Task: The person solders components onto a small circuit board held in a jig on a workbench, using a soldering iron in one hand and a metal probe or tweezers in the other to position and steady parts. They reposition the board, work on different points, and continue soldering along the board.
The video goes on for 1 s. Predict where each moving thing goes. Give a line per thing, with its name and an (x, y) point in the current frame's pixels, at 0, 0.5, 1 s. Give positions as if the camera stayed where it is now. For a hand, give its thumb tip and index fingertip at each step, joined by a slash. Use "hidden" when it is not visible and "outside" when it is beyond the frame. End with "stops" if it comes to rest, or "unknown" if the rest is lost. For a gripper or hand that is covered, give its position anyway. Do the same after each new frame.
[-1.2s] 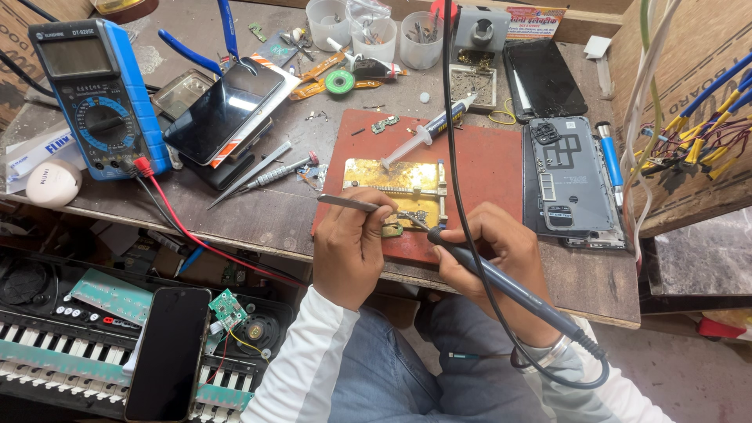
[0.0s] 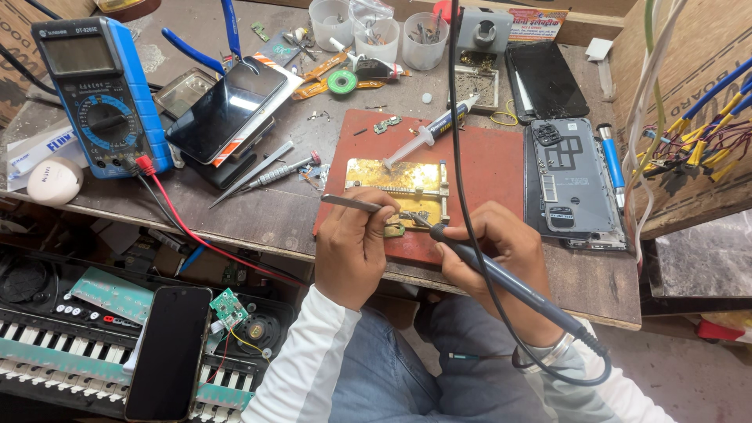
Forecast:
grey soldering iron: (505, 280) (504, 279) (515, 250)
right hand: (442, 251)/(457, 240) (442, 251)/(459, 241) (449, 227)/(461, 202)

